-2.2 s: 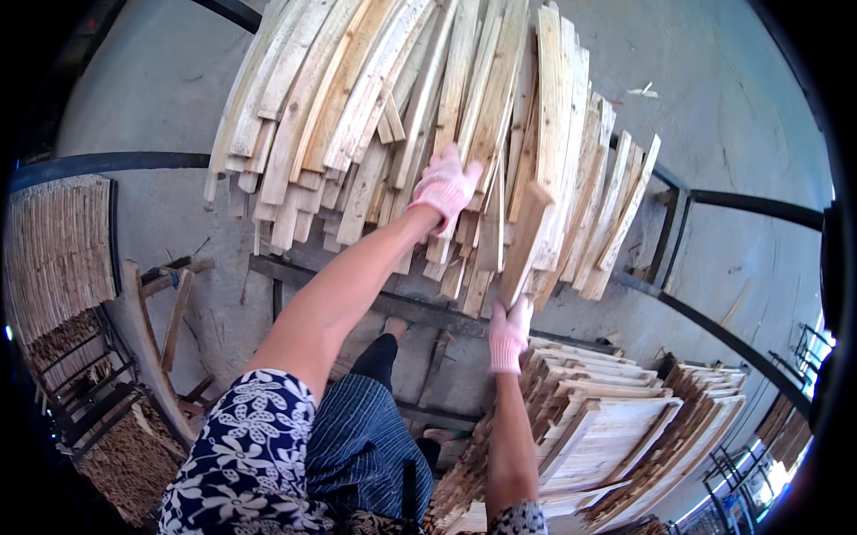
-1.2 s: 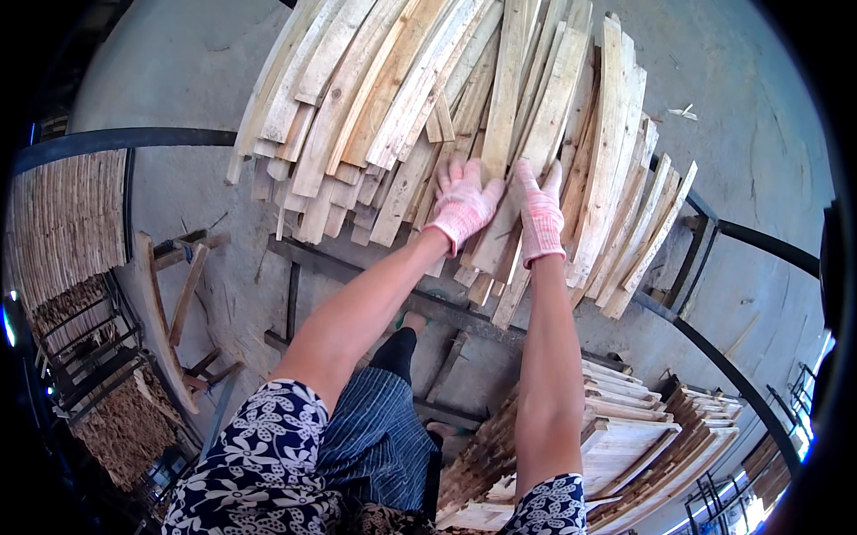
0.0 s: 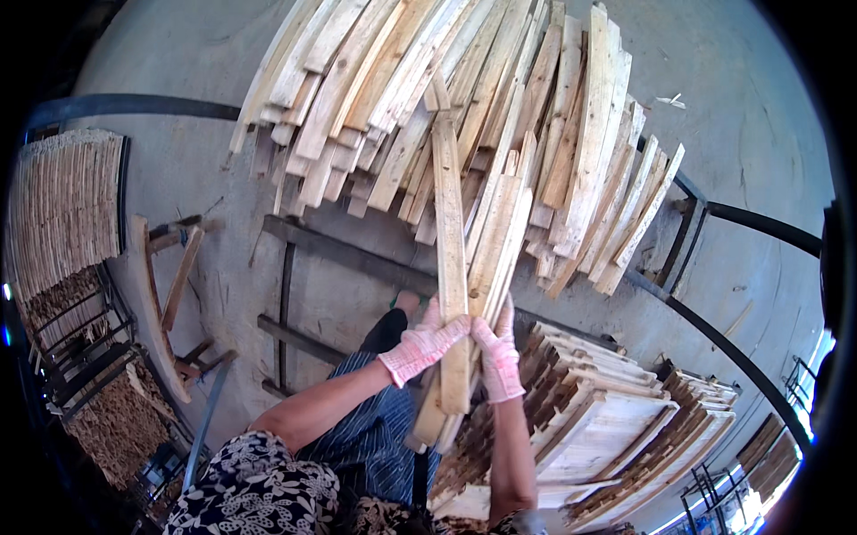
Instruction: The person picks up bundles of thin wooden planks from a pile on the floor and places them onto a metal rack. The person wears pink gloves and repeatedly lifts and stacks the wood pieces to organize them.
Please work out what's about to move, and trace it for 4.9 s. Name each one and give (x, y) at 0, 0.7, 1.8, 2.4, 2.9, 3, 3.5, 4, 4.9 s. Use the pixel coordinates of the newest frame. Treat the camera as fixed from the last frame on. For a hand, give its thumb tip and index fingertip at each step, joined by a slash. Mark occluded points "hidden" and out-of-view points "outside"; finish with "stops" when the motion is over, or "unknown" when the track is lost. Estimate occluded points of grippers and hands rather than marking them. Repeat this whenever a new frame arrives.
bundle of pale wooden planks: (479, 281) (469, 359) (565, 454) (575, 460) (495, 521) (491, 519) (489, 498) (480, 495) (480, 513)
single pale wooden plank: (451, 261) (484, 361) (573, 435) (583, 455) (582, 447) (588, 460) (516, 528) stops
left hand: (468, 321)/(455, 295) (480, 304)/(482, 296) (587, 436)/(602, 419) (596, 455)/(624, 436) (582, 439)/(599, 443) (586, 450)/(609, 457) (497, 519)/(519, 521) (520, 500)/(538, 501) (453, 516)/(467, 502)
right hand: (474, 320)/(503, 289) (493, 304)/(505, 291) (583, 459)/(578, 458) (593, 452)/(606, 461) (493, 521)/(507, 526) (493, 518)/(507, 526) (505, 498)/(514, 498) (492, 504)/(494, 500) (498, 516)/(495, 516)

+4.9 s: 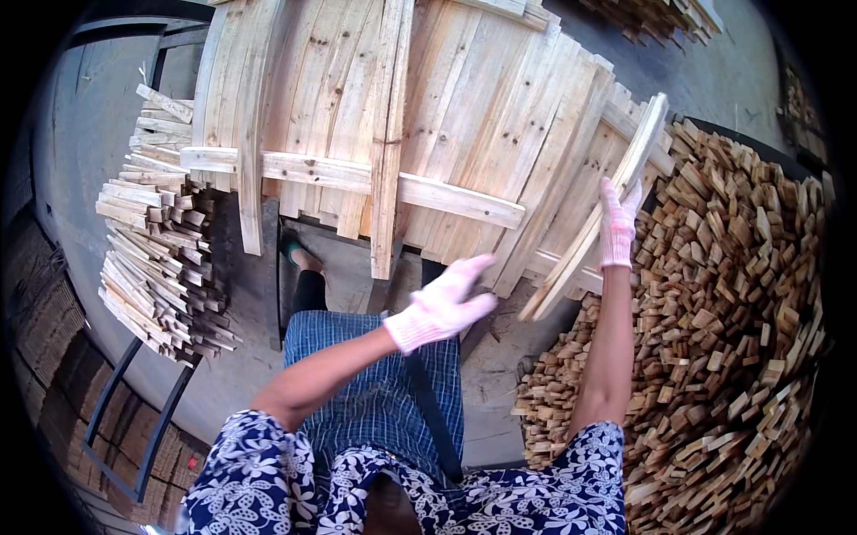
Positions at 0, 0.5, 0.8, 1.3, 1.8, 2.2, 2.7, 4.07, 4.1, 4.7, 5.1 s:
bundle of pale wooden planks: (599, 211) (579, 184) hidden hidden hidden hidden hidden hidden hidden hidden hidden
bundle of thin wooden slats: hidden hidden hidden (126, 221) (119, 218) (129, 214) (154, 246) (326, 161) (359, 137) (618, 186) (624, 205)
left hand: (488, 301)/(485, 258) (422, 304)/(422, 286) (229, 253)/(225, 241) (213, 290)/(217, 283) (198, 220)/(202, 231) (148, 216)/(157, 221) (182, 273)/(196, 258) (317, 245)/(308, 179) (348, 230)/(329, 164) (427, 170)/(383, 136) (415, 167)/(369, 137)
right hand: (608, 179)/(632, 178) (582, 143)/(607, 137) (468, 211)/(460, 169) (283, 267)/(267, 230) (148, 223)/(138, 188) (150, 203)/(143, 170) (176, 259)/(180, 228) (312, 263)/(388, 176) (338, 248)/(416, 164) (568, 249)/(619, 230) (587, 241)/(624, 237)

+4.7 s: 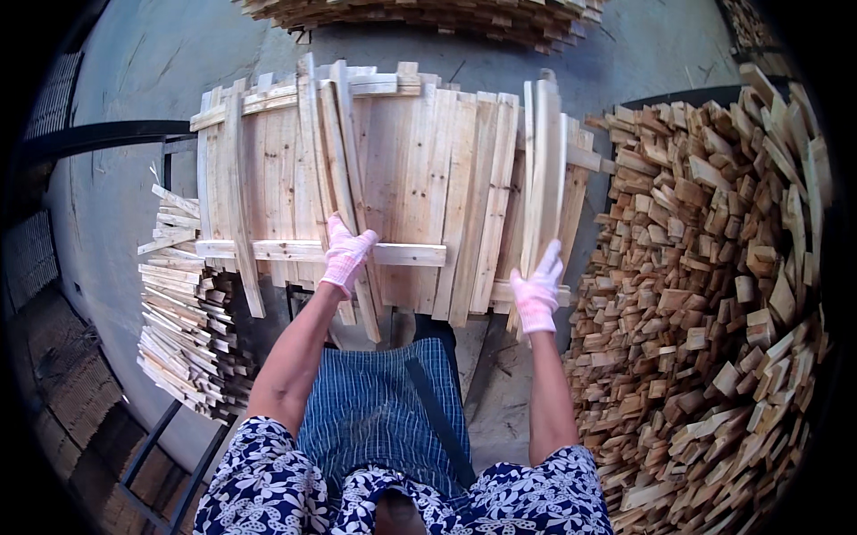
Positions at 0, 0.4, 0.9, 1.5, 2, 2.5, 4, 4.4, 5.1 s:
bundle of thin wooden slats: (541, 201) (563, 215) (574, 219) (581, 224) (575, 202) (540, 190) (516, 212) (516, 212) hidden
small bunch of narrow wooden strips: (337, 201) (330, 198) (333, 198) (342, 187) (311, 179) stops
brown wooden plank: hidden hidden (550, 202) (550, 202) (542, 194) (384, 198) (528, 239) (545, 205) hidden
left hand: (371, 235)/(337, 214) (364, 234)/(329, 217) (363, 237)/(328, 222) (416, 230)/(392, 185) (545, 232)/(548, 195) (379, 271)/(370, 226) (470, 271)/(459, 228) (417, 216)/(399, 177) (471, 294)/(473, 259)
right hand: (515, 271)/(560, 240) (538, 260)/(578, 245) (549, 261)/(592, 250) (552, 270)/(583, 257) (549, 256)/(590, 238) (526, 237)/(562, 215) (525, 238)/(556, 232) (544, 193)/(556, 195) (581, 228)/(584, 218)

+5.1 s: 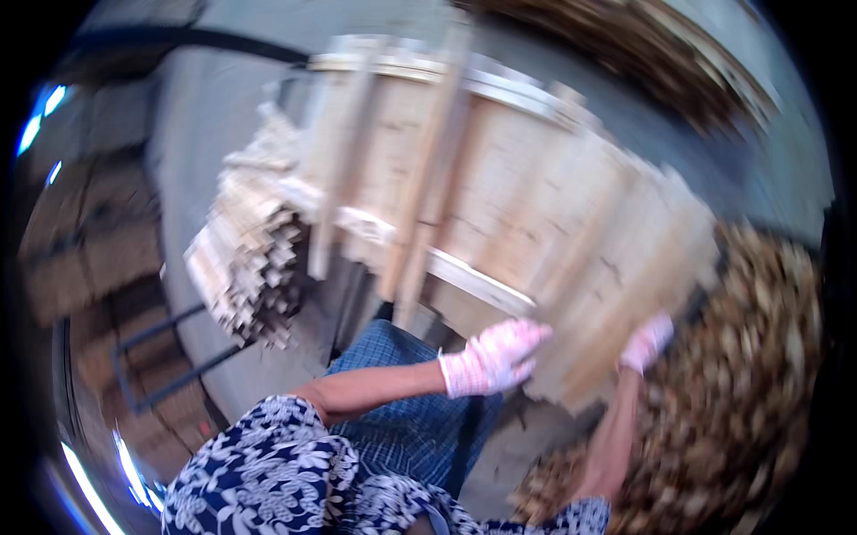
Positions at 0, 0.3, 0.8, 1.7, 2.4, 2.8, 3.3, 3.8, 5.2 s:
bundle of wide wooden planks: hidden hidden (231, 211) (237, 212) (252, 236) (228, 230) (280, 151) (290, 156) (346, 161)
left hand: (529, 362)/(546, 330) (427, 332)/(432, 303) (276, 258)/(275, 256) (261, 219)/(268, 229) (272, 266)/(288, 265) (247, 281)/(259, 276) (282, 254)/(288, 217) (299, 231)/(271, 202) (367, 194)/(321, 166)
right hand: (655, 327)/(662, 317) (666, 313)/(677, 313) (293, 226)/(297, 204) (265, 217)/(279, 202) (271, 254)/(291, 253) (246, 268)/(268, 241) (295, 235)/(352, 214) (373, 211)/(400, 180) (621, 335)/(652, 330)

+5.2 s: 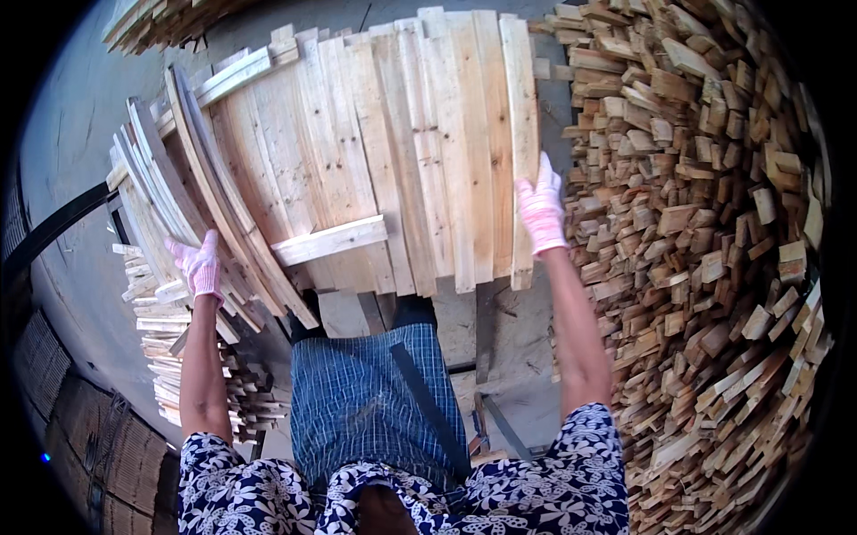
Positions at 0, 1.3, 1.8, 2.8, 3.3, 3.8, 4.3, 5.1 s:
small bunch of narrow wooden strips: (230, 207) (239, 173) (221, 191) (200, 193) stops
bundle of wide wooden planks: (181, 221) (152, 242) (166, 209) (150, 224) (158, 235) (142, 225) (145, 232) (149, 242)
left hand: (212, 233)/(166, 241) (163, 291)/(146, 262) (178, 249)/(154, 235) (157, 261)/(138, 239) (186, 245)/(170, 226) (153, 229)/(135, 216) (150, 233)/(139, 214) (154, 243)/(148, 232)
right hand: (515, 179)/(546, 154) (261, 194)/(273, 141) (228, 188)/(247, 131) (189, 220)/(175, 182) (217, 212)/(204, 173) (167, 210)/(182, 174) (155, 234)/(171, 201) (139, 204)/(148, 166)

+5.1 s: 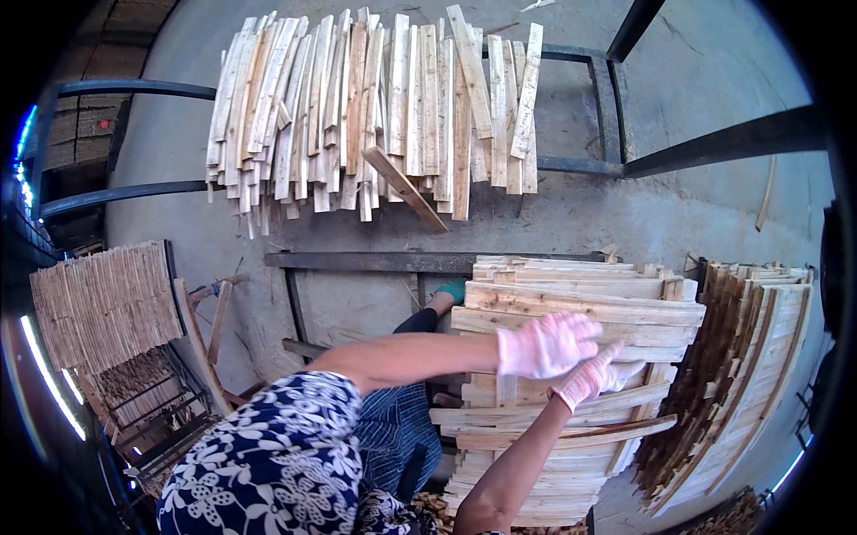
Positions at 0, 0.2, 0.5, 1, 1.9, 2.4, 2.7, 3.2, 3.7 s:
small bunch of narrow wooden strips: (576, 439) (576, 439) (576, 439) (576, 439) (576, 439) (576, 439) (576, 439) (576, 439) (548, 460)
bunch of three pale planks: (445, 120) (445, 120) (445, 120) (454, 115) (414, 158) (545, 290) (619, 386) (610, 415) (585, 374)
flat tan wooden planks: hidden hidden hidden hidden hidden hidden (586, 402) (540, 416) (540, 416)
left hand: (579, 361)/(594, 344) (539, 240)/(540, 230) (470, 207)/(444, 202) (465, 206)/(436, 187) (383, 243)/(390, 241) (408, 404)/(427, 355) (426, 409)/(439, 367) (444, 423)/(452, 378) (458, 422)/(487, 394)
right hand: (624, 341)/(642, 362) (616, 325)/(640, 348) (620, 331)/(643, 354) (620, 335)/(642, 356) (613, 331)/(639, 345) (486, 322)/(514, 288) (555, 408)/(567, 405) (566, 411)/(591, 427) (522, 453)/(554, 466)

